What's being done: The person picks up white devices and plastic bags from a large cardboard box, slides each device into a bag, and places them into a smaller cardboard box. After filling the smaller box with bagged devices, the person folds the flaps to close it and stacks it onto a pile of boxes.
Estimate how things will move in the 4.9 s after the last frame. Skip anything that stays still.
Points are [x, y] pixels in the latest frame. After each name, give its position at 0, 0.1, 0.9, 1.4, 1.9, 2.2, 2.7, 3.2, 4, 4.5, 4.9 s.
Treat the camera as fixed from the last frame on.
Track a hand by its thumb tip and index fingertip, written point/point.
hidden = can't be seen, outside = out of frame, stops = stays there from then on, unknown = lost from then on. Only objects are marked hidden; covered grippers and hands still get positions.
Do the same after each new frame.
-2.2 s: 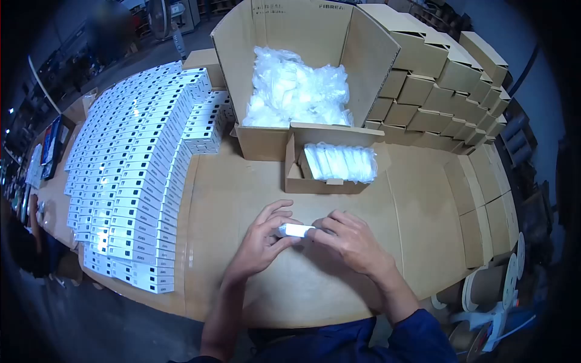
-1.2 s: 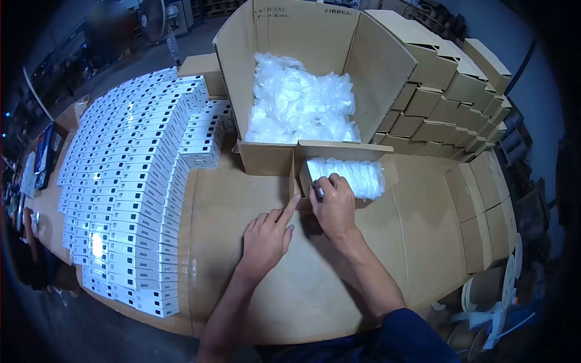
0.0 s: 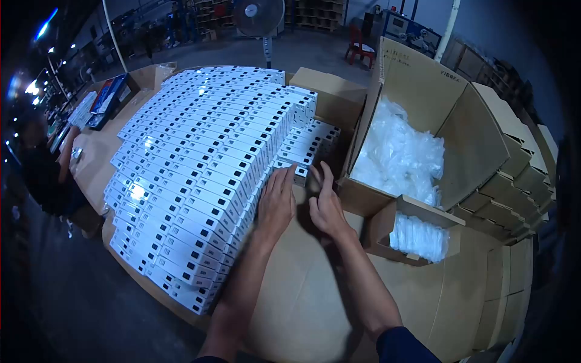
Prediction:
white square device: [291, 170] [291, 171] [437, 187] [457, 160] [439, 134] [449, 146] [456, 145] [436, 272] [408, 308] [411, 305] [404, 307]
clear plastic bag: hidden hidden hidden [400, 140] [414, 141] [409, 147] [443, 159] [413, 306] [384, 323] [385, 323] [385, 328]
left hand: [289, 191]/[293, 165] [287, 190]/[291, 165] [399, 186]/[402, 178] [404, 134]/[396, 132] [413, 126]/[405, 124] [399, 122]/[402, 121] [442, 131]/[441, 139] [408, 262]/[398, 272] [382, 309]/[377, 308] [377, 313]/[385, 303] [392, 318]/[393, 314]
right hand: [316, 199]/[325, 162] [316, 200]/[326, 162] [437, 200]/[430, 190] [448, 167]/[449, 150] [423, 133]/[425, 144] [423, 143]/[433, 146] [457, 155]/[452, 164] [443, 278]/[428, 286] [396, 320]/[392, 312] [400, 316]/[394, 313] [391, 317]/[392, 313]

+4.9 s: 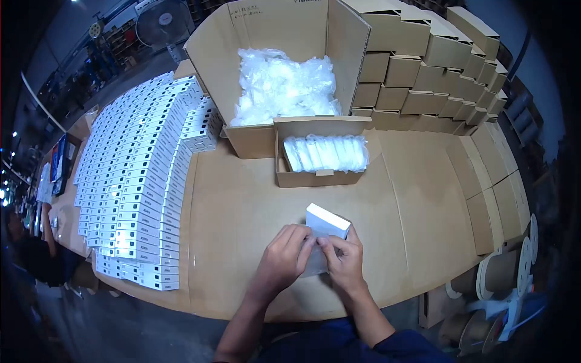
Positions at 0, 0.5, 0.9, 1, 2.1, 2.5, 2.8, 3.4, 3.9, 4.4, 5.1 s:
white square device: [326, 226] [331, 231] [334, 227] [335, 225] [319, 211] [301, 213] [295, 221] [296, 230] [299, 237] stops
clear plastic bag: [313, 254] [293, 238] [294, 222] [296, 227] [307, 240] [303, 244] [297, 240] [297, 226] [299, 235] [301, 230] [299, 237]
left hand: [312, 241]/[309, 235] [261, 203]/[250, 194] [304, 240]/[287, 213] [305, 240]/[290, 215] [309, 249]/[293, 223] [305, 246]/[295, 221] [274, 233]/[281, 218] [267, 230]/[276, 211] [284, 232]/[293, 224] [274, 226]/[290, 222] [292, 243]/[296, 232]
right hand: [317, 241]/[319, 236] [322, 248]/[325, 243] [321, 244]/[324, 238] [323, 246]/[325, 236] [340, 220]/[326, 215] [330, 211]/[304, 205] [323, 222]/[321, 200] [322, 226]/[324, 209] [310, 236]/[306, 223] [309, 247]/[305, 236] [314, 237]/[311, 220]

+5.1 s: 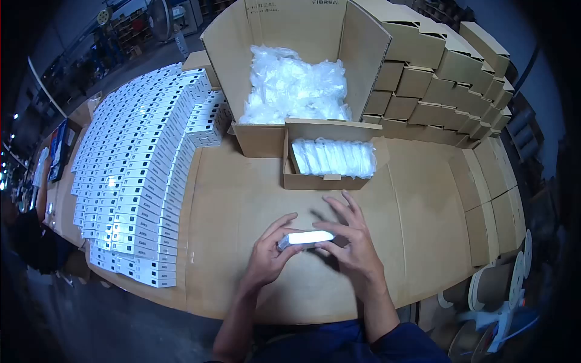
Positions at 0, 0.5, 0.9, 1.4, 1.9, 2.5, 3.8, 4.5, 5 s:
white square device: [308, 240] [307, 207] [312, 150] [293, 149] [290, 154] stops
clear plastic bag: [305, 240] [303, 206] [309, 145] [292, 146] [290, 153] stops
white square device: hidden hidden hidden hidden hidden [193, 128] [231, 125] [329, 56] [334, 53]
clear plastic bag: hidden hidden hidden hidden hidden hidden hidden [287, 78] [295, 60]
left hand: [296, 246]/[301, 235] [283, 219]/[269, 179] [272, 190]/[286, 166] [264, 194]/[274, 170] [259, 193]/[274, 170] [217, 172]/[210, 146] [230, 162]/[232, 138] [272, 82]/[278, 82] [288, 52]/[289, 54]
right hand: [320, 241]/[318, 224] [329, 219]/[332, 213] [322, 162]/[330, 160] [291, 157]/[294, 146] [278, 188]/[289, 162] [241, 184]/[233, 159] [243, 131]/[231, 124] [321, 67]/[316, 55] [314, 78]/[319, 49]

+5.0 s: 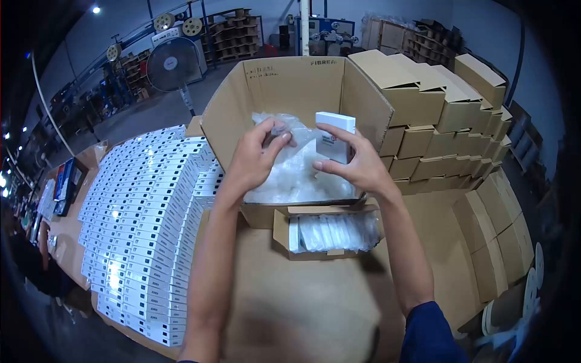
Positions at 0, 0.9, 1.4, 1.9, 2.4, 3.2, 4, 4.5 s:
white square device: [335, 137] [345, 301] [340, 310] [348, 314] [355, 302] [336, 299] [315, 305] [314, 313]
clear plastic bag: [296, 145] [315, 316] [326, 330] [312, 317] [320, 311] [323, 321] [313, 315] [312, 308]
left hand: [288, 137]/[290, 138] [254, 296]/[255, 296] [324, 317]/[320, 318] [272, 298]/[266, 275] [324, 324]/[311, 302] [325, 331]/[314, 307] [292, 309]/[302, 299] [284, 310]/[292, 289]
right hand: [315, 166]/[320, 130] [336, 313]/[336, 314] [330, 323]/[333, 319] [330, 326]/[334, 322] [350, 315]/[347, 304] [349, 290]/[362, 279] [341, 299]/[339, 290] [339, 302]/[339, 298]

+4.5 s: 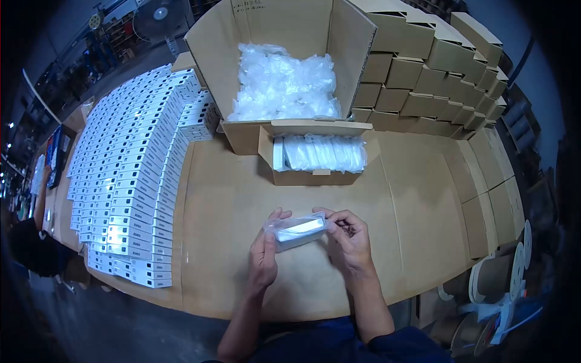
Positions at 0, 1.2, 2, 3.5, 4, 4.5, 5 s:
white square device: [299, 232] [298, 236] [300, 236] [288, 143] [288, 148] [288, 152] [290, 155]
clear plastic bag: [297, 230] [298, 229] [298, 236] [287, 140] [288, 146] [288, 150] [290, 153]
left hand: [267, 231]/[276, 210] [272, 222]/[284, 225] [288, 245]/[292, 231] [258, 184]/[258, 157] [260, 185]/[263, 153] [255, 179]/[253, 152] [270, 154]/[262, 153]
right hand: [326, 223]/[325, 219] [309, 251]/[303, 233] [314, 243]/[311, 223] [282, 162]/[289, 144] [274, 179]/[285, 145] [279, 178]/[287, 149] [370, 152]/[370, 160]

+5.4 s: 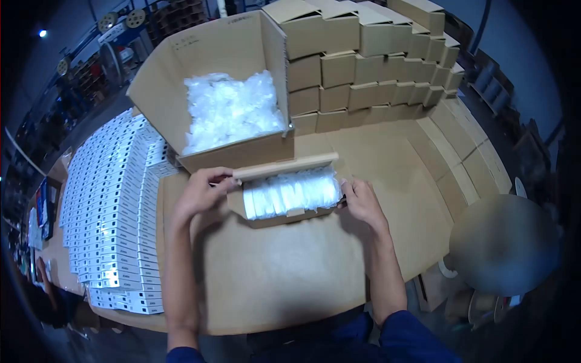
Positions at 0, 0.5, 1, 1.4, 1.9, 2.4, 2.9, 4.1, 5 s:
small cardboard box: [290, 194] [287, 214] stops
white square device: [249, 204] [246, 229] [254, 225] hidden hidden hidden hidden hidden hidden
clear plastic bag: [249, 203] [246, 228] [254, 224] hidden hidden hidden hidden hidden hidden
white square device: [260, 202] [257, 225] [264, 222] hidden hidden hidden hidden hidden hidden
clear plastic bag: [260, 201] [257, 224] [263, 220] hidden hidden hidden hidden hidden hidden
left hand: [233, 182]/[235, 178] [239, 192]/[228, 184] [277, 246]/[235, 193] [281, 236]/[236, 187] [274, 236]/[249, 217] [270, 242]/[258, 229] [275, 254]/[273, 232] [284, 246]/[279, 241] [285, 241]/[266, 228]
right hand: [344, 180]/[340, 190] [327, 231]/[330, 192] [306, 235]/[320, 186] [297, 229]/[321, 188] [303, 223]/[331, 197] [305, 250]/[307, 239] [303, 244]/[306, 239] [301, 237]/[303, 235] [301, 235]/[330, 212]

